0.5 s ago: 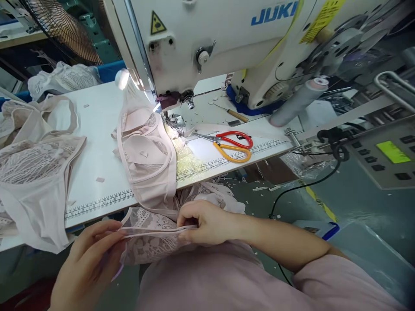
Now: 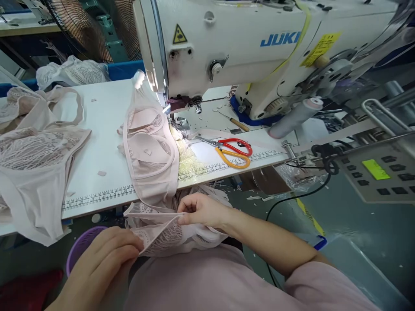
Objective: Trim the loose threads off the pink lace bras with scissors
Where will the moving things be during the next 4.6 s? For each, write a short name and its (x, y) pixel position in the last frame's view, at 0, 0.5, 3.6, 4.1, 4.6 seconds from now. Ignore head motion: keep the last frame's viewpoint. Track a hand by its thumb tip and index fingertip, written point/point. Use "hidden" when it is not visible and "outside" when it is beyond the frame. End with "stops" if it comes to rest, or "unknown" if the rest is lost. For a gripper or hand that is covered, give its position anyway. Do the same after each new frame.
pink lace bra piece: (161, 233) (153, 246) (194, 236) (194, 249) (172, 246)
left hand: (128, 259)/(139, 254) (120, 238)/(122, 238) unknown
right hand: (175, 231)/(181, 219) (178, 244)/(181, 237) (217, 221)/(219, 216) (219, 232)/(221, 221) (189, 230)/(185, 221)

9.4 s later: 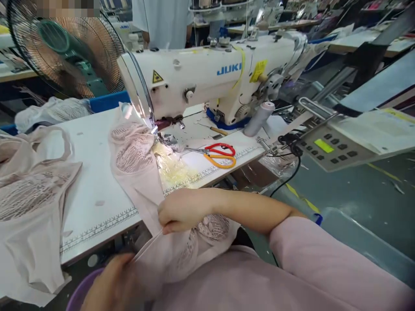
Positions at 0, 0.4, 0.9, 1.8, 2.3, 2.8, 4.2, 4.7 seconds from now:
red and orange scissors: (215, 155) (215, 155) (215, 155) (215, 155) (218, 147) (230, 206) (196, 277) (187, 260)
pink lace bra piece: (162, 257) (178, 262) (176, 257) (173, 258) hidden hidden (158, 282) (172, 284)
right hand: (164, 235)/(172, 231) (168, 244)/(181, 237) (166, 232)/(173, 226) (161, 236)/(161, 233) (204, 163)/(201, 164) (214, 215)/(218, 207) (189, 308)/(198, 277) (181, 287)/(193, 257)

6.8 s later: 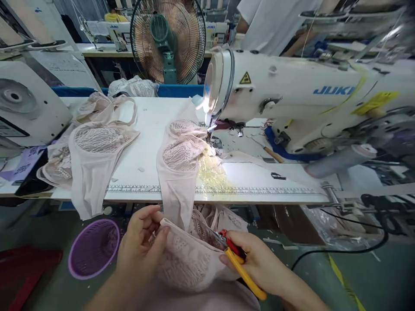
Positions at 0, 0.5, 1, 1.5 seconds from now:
red and orange scissors: (236, 259) (221, 225) (205, 206) (203, 208)
pink lace bra piece: (187, 262) (204, 267) (206, 266) (205, 263)
left hand: (166, 225)/(157, 210) (186, 226)/(182, 206) (188, 226)/(189, 221) (189, 224)/(187, 236)
right hand: (220, 257)/(238, 259) (205, 234)/(217, 230) (187, 219)/(197, 212) (185, 223)/(200, 212)

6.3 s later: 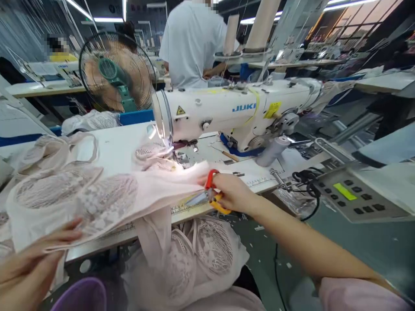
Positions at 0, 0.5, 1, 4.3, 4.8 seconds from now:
red and orange scissors: (211, 194) (217, 209) (223, 249) (174, 203) (163, 198)
pink lace bra piece: (123, 199) (133, 216) (133, 215) hidden (47, 266)
right hand: (208, 192)/(205, 192) (216, 208)/(211, 208) (208, 261)/(218, 248) (174, 205)/(179, 206) (163, 198)/(167, 202)

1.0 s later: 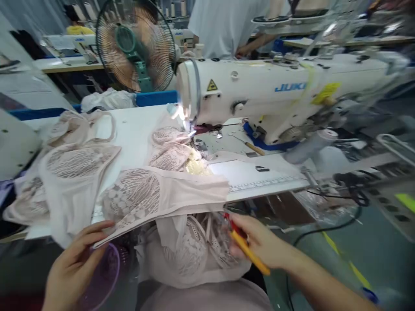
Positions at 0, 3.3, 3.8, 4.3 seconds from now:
red and orange scissors: (241, 240) (191, 188) (179, 182) (187, 175)
pink lace bra piece: (149, 194) hidden (74, 227) (60, 195)
right hand: (224, 249)/(235, 239) (191, 190)/(197, 192) (179, 182)/(184, 186) (184, 176)/(188, 178)

